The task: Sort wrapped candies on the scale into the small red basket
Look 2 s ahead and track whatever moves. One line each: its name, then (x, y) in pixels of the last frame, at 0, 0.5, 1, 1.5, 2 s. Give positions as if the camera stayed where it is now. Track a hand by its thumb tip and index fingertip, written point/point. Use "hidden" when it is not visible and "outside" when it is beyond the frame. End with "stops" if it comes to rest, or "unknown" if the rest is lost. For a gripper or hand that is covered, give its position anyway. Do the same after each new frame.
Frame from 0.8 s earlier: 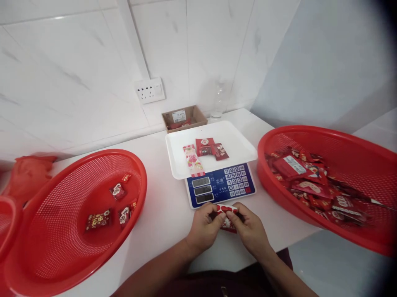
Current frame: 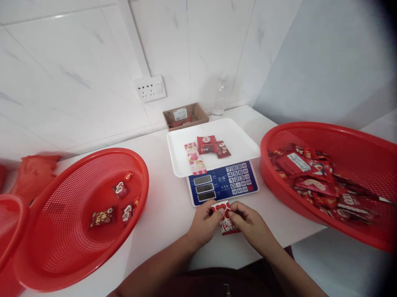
red and white heart-print candy packet: (226, 218) (226, 219) (230, 220) (226, 164) hidden
left hand: (224, 208)/(220, 215) (227, 209)/(220, 217) (238, 213)/(230, 223) (216, 184)/(211, 171) (205, 178)/(198, 164)
right hand: (227, 211)/(228, 217) (227, 211)/(230, 219) (235, 218)/(229, 223) (235, 165)/(228, 159) (201, 167)/(201, 155)

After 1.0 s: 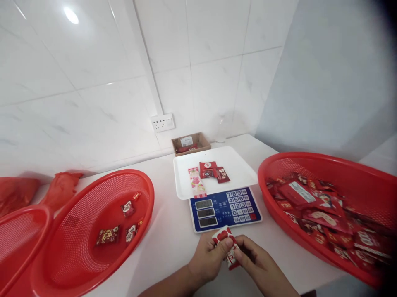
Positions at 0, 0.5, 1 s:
red and white heart-print candy packet: (227, 247) (223, 189) hidden
left hand: (233, 238)/(228, 251) (213, 207)/(209, 195) (205, 201)/(199, 187)
right hand: (232, 245)/(228, 251) (230, 190)/(226, 184) (202, 191)/(203, 179)

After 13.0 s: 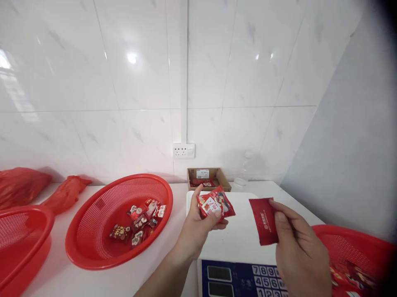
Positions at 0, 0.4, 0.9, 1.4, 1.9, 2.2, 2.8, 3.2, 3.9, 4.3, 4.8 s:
dark red square candy packet: (264, 220) (247, 212) (234, 216) (238, 222) (233, 220) (230, 221) (227, 218) (227, 218) (231, 225) (232, 222) (235, 221)
left hand: (220, 208)/(201, 188) (224, 211)/(225, 202) (229, 218)/(232, 221) (230, 222)/(230, 230) (228, 219)/(227, 229) (225, 218)/(223, 226) (223, 215)/(222, 222) (223, 214)/(222, 220) (228, 218)/(225, 227) (222, 210)/(223, 227) (220, 208)/(223, 226)
right hand: (276, 211)/(270, 201) (250, 215)/(254, 196) (237, 218)/(237, 227) (238, 219)/(234, 229) (235, 217)/(236, 232) (233, 216)/(231, 222) (229, 215)/(232, 224) (229, 215)/(232, 223) (231, 214)/(228, 224) (236, 211)/(233, 224) (235, 210)/(234, 221)

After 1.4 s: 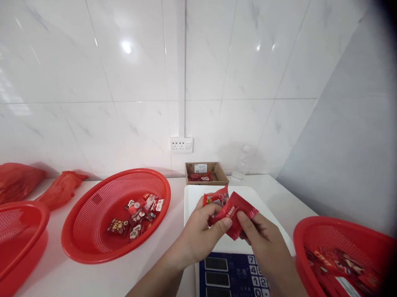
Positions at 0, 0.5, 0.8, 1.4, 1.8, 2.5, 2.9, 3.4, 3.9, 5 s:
dark red square candy packet: (235, 215) (231, 213) (227, 214) (225, 211) (225, 211) (228, 218) (230, 216) (232, 214) (222, 216) (226, 218)
left hand: (227, 216)/(227, 223) (226, 213)/(224, 223) (222, 212)/(220, 219) (221, 208)/(220, 216) (221, 208)/(220, 214) (225, 211)/(223, 220) (219, 204)/(220, 220) (218, 201)/(221, 219) (218, 200)/(218, 215) (222, 206)/(225, 221)
right hand: (235, 212)/(231, 222) (232, 210)/(233, 225) (230, 210)/(228, 215) (227, 209)/(229, 217) (227, 208)/(230, 217) (228, 207)/(225, 218) (233, 205)/(231, 217) (233, 203)/(231, 214) (219, 212)/(216, 216) (228, 208)/(227, 222)

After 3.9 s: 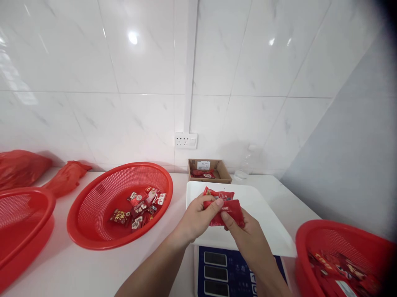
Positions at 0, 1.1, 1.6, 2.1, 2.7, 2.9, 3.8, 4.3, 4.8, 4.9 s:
dark red square candy packet: (225, 213) (229, 216) (229, 220) (228, 215) (230, 212) (234, 210) (233, 214) (233, 212) (234, 209) (237, 204)
bunch of colorful red candy packets: (218, 196) (220, 197) (225, 201) (220, 196) (222, 198) (221, 195) (220, 195) (222, 198) (218, 195) (212, 193)
left hand: (222, 197)/(220, 211) (226, 203)/(227, 218) (231, 211)/(223, 223) (226, 203)/(223, 211) (229, 203)/(229, 211) (229, 204)/(233, 212) (229, 209)/(230, 213) (237, 215)/(241, 223) (233, 210)/(233, 214) (225, 202)/(225, 211)
right hand: (222, 209)/(219, 212) (232, 205)/(229, 219) (229, 210)/(223, 217) (227, 209)/(223, 214) (230, 209)/(227, 214) (234, 207)/(230, 209) (233, 208)/(229, 213) (235, 207)/(233, 220) (237, 206)/(233, 211) (239, 207)/(234, 201)

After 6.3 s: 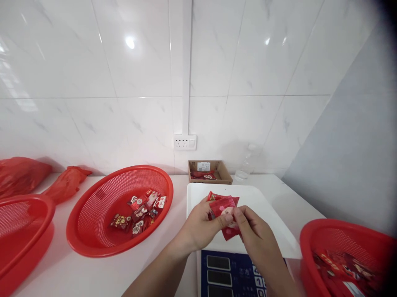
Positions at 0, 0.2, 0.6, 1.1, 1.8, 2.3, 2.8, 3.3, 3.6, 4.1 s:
dark red square candy packet: (227, 217) (228, 219) (231, 220) (230, 222) (228, 214) (233, 219) (235, 224) (234, 227) (233, 223) (232, 220)
bunch of colorful red candy packets: (218, 198) (223, 199) (221, 199) (227, 202) (217, 196) (223, 201) (228, 204) (228, 205) (222, 199) (217, 198)
left hand: (234, 214)/(235, 218) (236, 215)/(235, 219) (234, 212)/(238, 217) (239, 219)/(242, 228) (230, 211)/(230, 215) (230, 215)/(233, 221) (236, 216)/(234, 227) (233, 214)/(231, 227) (234, 211)/(227, 213) (230, 214)/(229, 214)
right hand: (234, 208)/(232, 224) (234, 209)/(235, 226) (236, 208)/(234, 224) (236, 207)/(233, 225) (232, 210)/(227, 210) (233, 210)/(230, 216) (235, 212)/(232, 223) (234, 215)/(231, 225) (233, 211)/(230, 220) (233, 206)/(231, 220)

